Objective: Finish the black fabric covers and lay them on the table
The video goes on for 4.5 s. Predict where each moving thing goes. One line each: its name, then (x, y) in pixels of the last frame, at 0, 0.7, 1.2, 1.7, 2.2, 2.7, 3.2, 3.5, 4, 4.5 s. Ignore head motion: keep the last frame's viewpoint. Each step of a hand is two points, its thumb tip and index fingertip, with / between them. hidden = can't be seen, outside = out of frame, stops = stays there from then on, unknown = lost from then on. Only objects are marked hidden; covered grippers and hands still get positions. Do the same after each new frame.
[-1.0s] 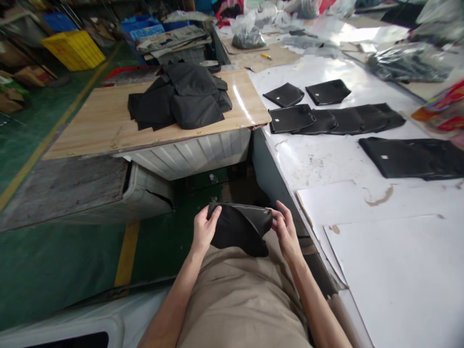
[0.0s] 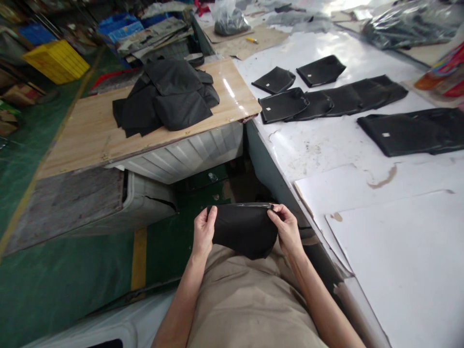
black fabric cover: (243, 228) (246, 223) (251, 223) (257, 231) (257, 235) (258, 238) (258, 241) stops
left hand: (215, 207)/(214, 220) (218, 209)/(221, 213) (221, 210)/(223, 210) (251, 219)/(248, 224) (249, 221)/(243, 231) (254, 219)/(253, 228) (262, 221)/(258, 229) (263, 225)/(259, 229) stops
right hand: (269, 211)/(275, 214) (276, 206)/(282, 212) (280, 207)/(285, 213) (273, 213)/(278, 218) (270, 215)/(277, 221) (263, 223)/(270, 223) (262, 230)/(266, 232) (267, 228)/(270, 230) (268, 227)/(268, 219) (268, 227)/(267, 220)

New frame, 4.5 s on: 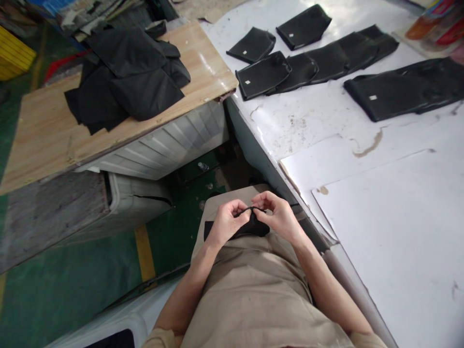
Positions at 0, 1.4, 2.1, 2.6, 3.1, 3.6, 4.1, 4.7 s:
black fabric cover: (248, 225) (249, 225) (247, 224) (246, 224) (239, 214) (237, 213) (242, 211) (241, 212)
left hand: (251, 211)/(248, 215) (249, 210)/(248, 216) (256, 217)/(251, 216) (252, 212)/(247, 221) (227, 198)/(223, 210) (216, 195)/(211, 210) (217, 197)/(210, 213) (233, 201)/(234, 205)
right hand: (254, 210)/(253, 203) (259, 217)/(255, 207) (257, 209)/(260, 212) (256, 209)/(259, 212) (255, 206)/(258, 208) (260, 200)/(265, 210) (261, 198)/(266, 207) (253, 201)/(255, 203)

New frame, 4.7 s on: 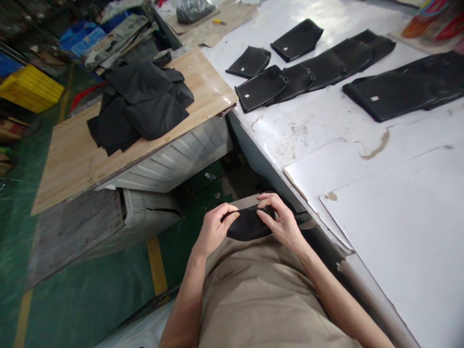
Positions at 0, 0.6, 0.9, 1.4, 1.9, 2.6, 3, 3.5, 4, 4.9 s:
black fabric cover: (248, 223) (248, 226) (247, 225) (246, 226) (246, 226) (248, 228) (254, 230) stops
left hand: (239, 213)/(240, 216) (242, 215)/(243, 219) (234, 214)/(235, 219) (230, 216)/(231, 221) (246, 211)/(246, 222) (250, 218)/(248, 223) (252, 220)/(251, 226) stops
right hand: (259, 211)/(261, 214) (254, 212)/(260, 215) (259, 212)/(264, 211) (257, 214)/(262, 215) (248, 224)/(253, 226) (251, 224)/(257, 223) (256, 220)/(257, 214) (258, 222)/(258, 215) (259, 222)/(259, 214) (258, 234)/(259, 223)

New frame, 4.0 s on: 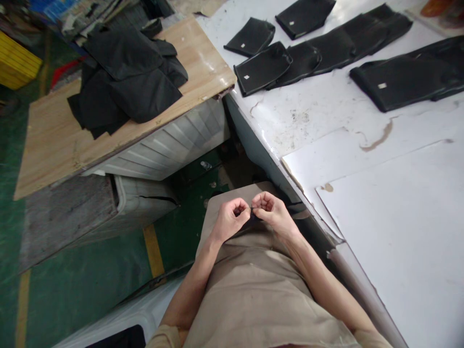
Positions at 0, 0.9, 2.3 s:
right hand: (253, 212)/(254, 204) (252, 223)/(253, 212) (253, 209)/(258, 210)

